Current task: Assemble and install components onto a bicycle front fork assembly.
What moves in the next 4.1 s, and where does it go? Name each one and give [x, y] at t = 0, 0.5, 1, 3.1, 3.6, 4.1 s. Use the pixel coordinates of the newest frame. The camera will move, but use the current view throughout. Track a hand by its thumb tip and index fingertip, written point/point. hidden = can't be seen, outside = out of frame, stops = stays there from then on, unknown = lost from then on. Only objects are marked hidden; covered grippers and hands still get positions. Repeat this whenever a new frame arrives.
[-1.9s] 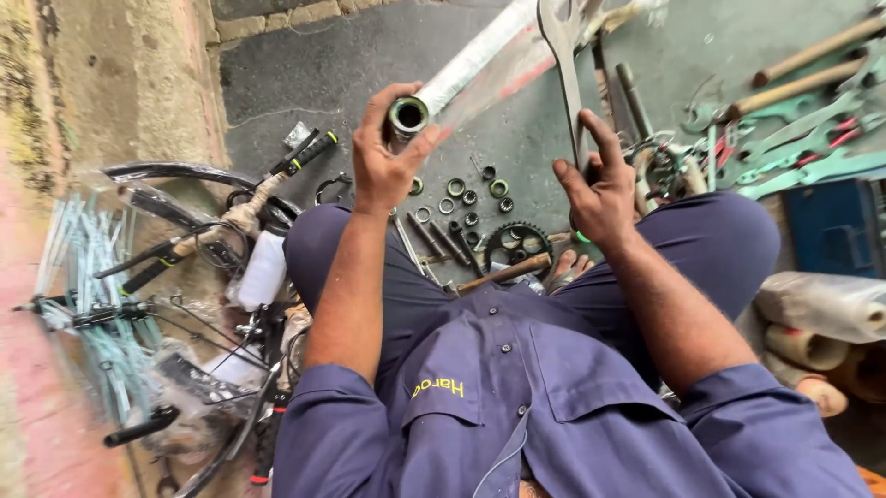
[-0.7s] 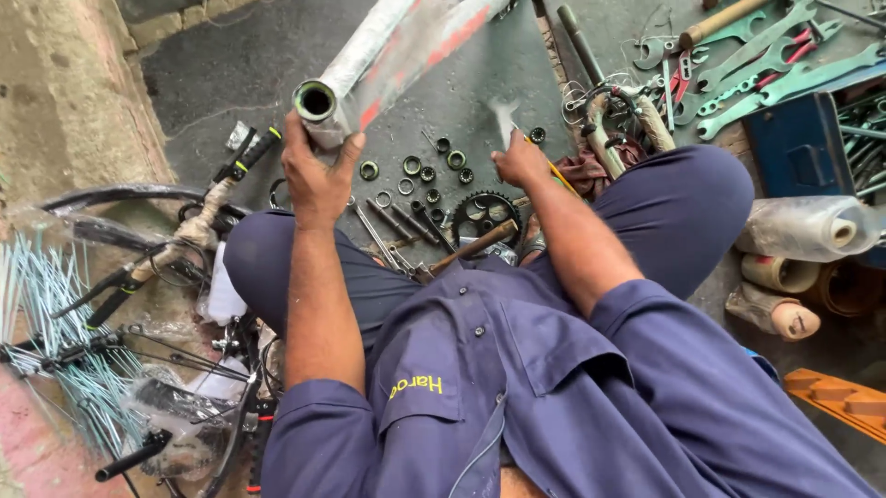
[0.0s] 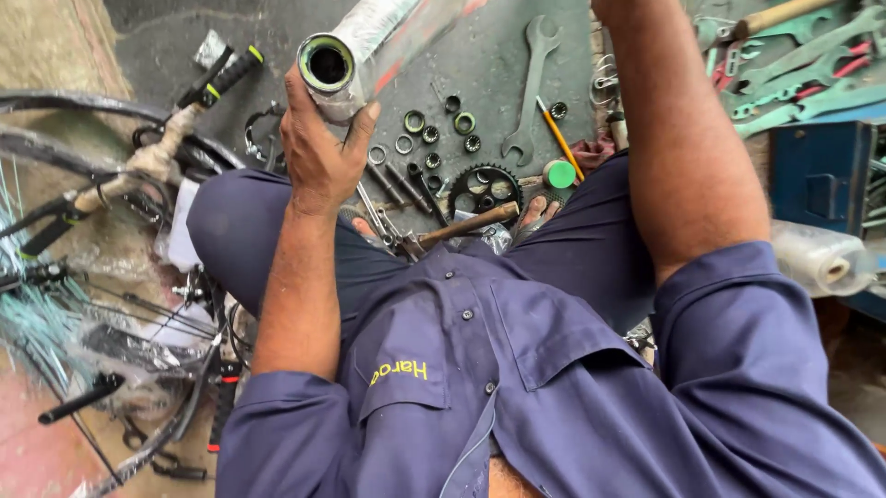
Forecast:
white and red plastic-wrapped bicycle frame: [401, 28] [428, 34] [342, 32] outside outside outside
left hand: [378, 104]/[313, 55] [396, 136]/[336, 101] [296, 118]/[229, 77] [192, 31]/outside [156, 18]/outside outside

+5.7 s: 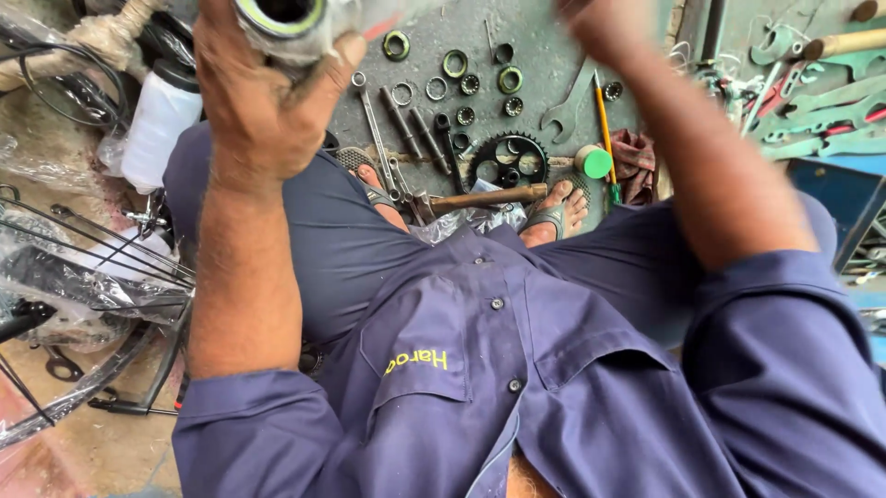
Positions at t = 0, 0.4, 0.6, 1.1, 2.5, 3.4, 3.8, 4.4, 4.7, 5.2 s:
white and red plastic-wrapped bicycle frame: [367, 11] outside outside outside outside outside outside outside outside outside
thin silver bearing ring: [436, 89] hidden hidden hidden [279, 94] [344, 41] [315, 77] [321, 16] [326, 15] [328, 23]
left hand: [339, 47]/outside [348, 69]/[280, 3] [350, 74]/outside [373, 61]/outside [382, 87]/[305, 9] [384, 80]/[316, 16] [376, 98]/[313, 43] [379, 47]/outside [385, 44]/outside [401, 62]/outside

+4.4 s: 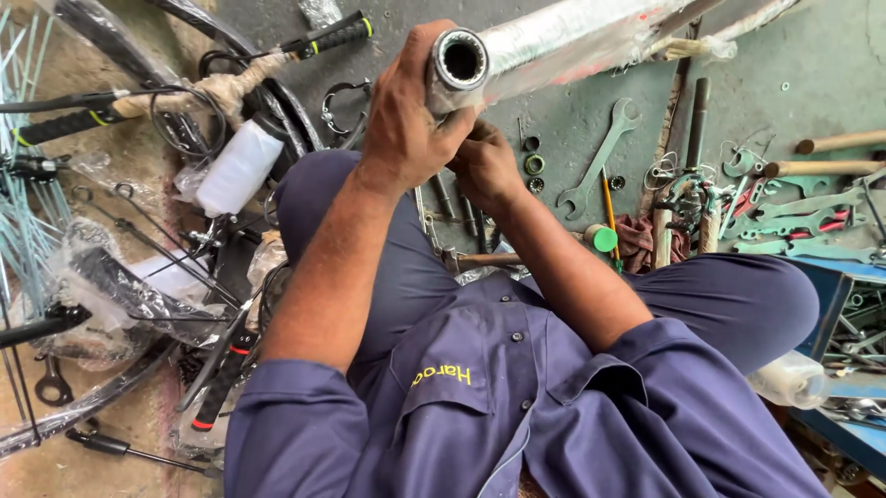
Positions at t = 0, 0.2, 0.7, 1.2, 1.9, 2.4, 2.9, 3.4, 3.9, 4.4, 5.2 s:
white and red plastic-wrapped bicycle frame: [581, 39] [584, 38] [582, 47] [554, 45] [516, 4] [613, 0] outside outside outside outside outside
wrapped bicycle front fork: [688, 194] [688, 194] [688, 194] [688, 194] [688, 194] [691, 192] [789, 209] [796, 200] [587, 176] [614, 170] [632, 166]
thin silver bearing ring: [461, 58] [466, 56] [459, 59] [411, 39] hidden hidden hidden outside hidden hidden hidden
left hand: [478, 94]/[455, 32] [483, 92]/[456, 34] [495, 106]/[470, 39] [457, 97]/[414, 33] [430, 70]/[396, 6] unknown
right hand: [447, 136]/[437, 120] [459, 118]/[442, 91] [477, 129]/[447, 114] [527, 235]/[521, 205] [680, 273]/[680, 276] [682, 212]/[705, 200] [726, 222]/[760, 221] [691, 243]/[727, 228] [537, 203]/[548, 191] [551, 200]/[560, 196] [560, 203]/[570, 198]

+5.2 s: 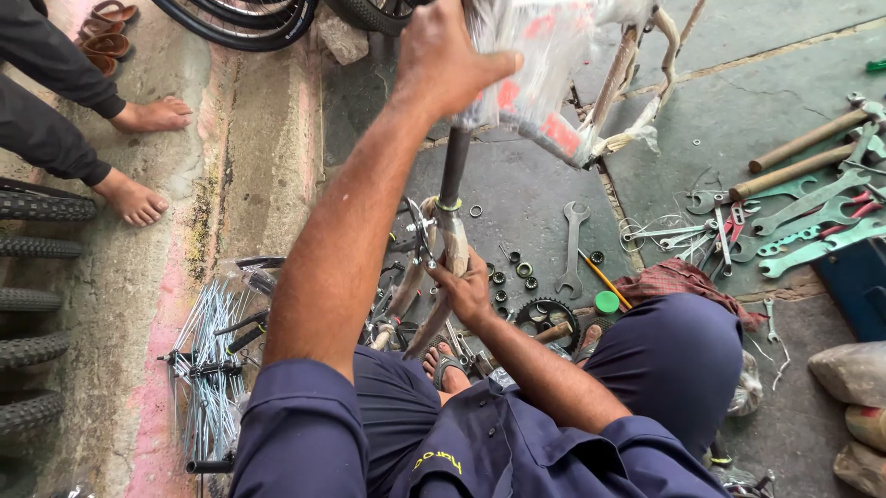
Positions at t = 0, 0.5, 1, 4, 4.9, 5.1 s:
white and red plastic-wrapped bicycle frame: [547, 62] [546, 117] [520, 142] [441, 263] [465, 218] [458, 231]
wrapped bicycle front fork: [448, 225] [438, 253] [429, 277] hidden [357, 285] [368, 291]
thin silver bearing ring: hidden [445, 106] [419, 167] hidden hidden hidden
left hand: [513, 57]/[461, 10] [483, 158]/[441, 118] [457, 203]/[422, 168] [453, 270]/[427, 251] [460, 282]/[429, 254] [467, 270]/[435, 244]
right hand: [430, 269]/[439, 263] [421, 287]/[428, 274] [415, 313]/[422, 301] [555, 335]/[564, 326] [520, 313]/[528, 303] [546, 332]/[559, 310]

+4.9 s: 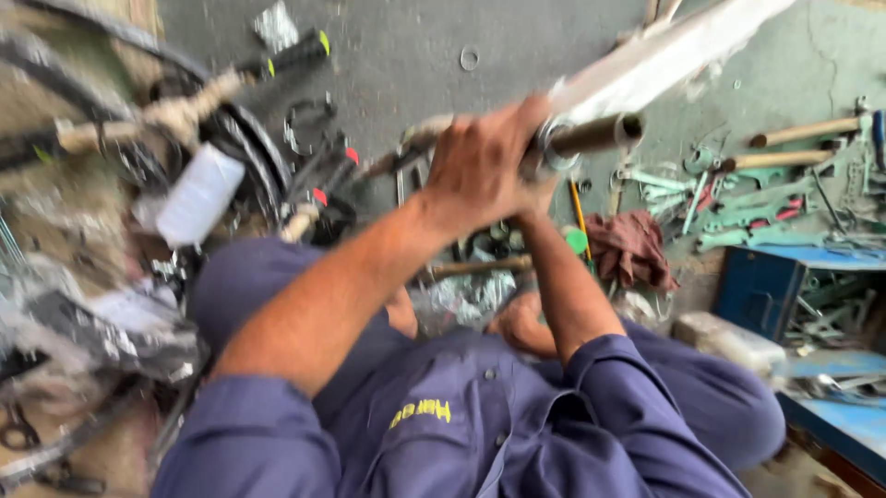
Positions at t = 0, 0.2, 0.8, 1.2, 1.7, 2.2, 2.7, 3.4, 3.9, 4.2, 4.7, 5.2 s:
white and red plastic-wrapped bicycle frame: [651, 66] [590, 66] [590, 55] [663, 15] outside outside outside outside outside outside outside outside
wrapped bicycle front fork: [450, 131] [419, 119] [405, 111] [529, 100] [500, 145] [502, 138] [506, 140] [505, 141] [477, 144] [465, 93] [472, 103] [473, 106]
green-rimmed black headset race: hidden hidden hidden hidden [688, 88] [699, 5] outside outside outside outside hidden hidden
left hand: [559, 157]/[545, 97] [555, 131]/[539, 71] [544, 142]/[527, 76] [554, 131]/[546, 65] [569, 86]/[552, 31] [571, 75]/[551, 26] [566, 79]/[545, 33] [563, 77]/[553, 12] [567, 63]/[551, 8] [576, 4]/outside [574, 15]/outside [579, 19]/outside
right hand: [489, 158]/[498, 147] [503, 184]/[521, 162] [449, 185]/[457, 161] [478, 159]/[495, 138] [682, 124]/[687, 103] [653, 39]/outside [617, 40]/outside [606, 32]/[641, 20] [627, 36]/outside outside outside outside

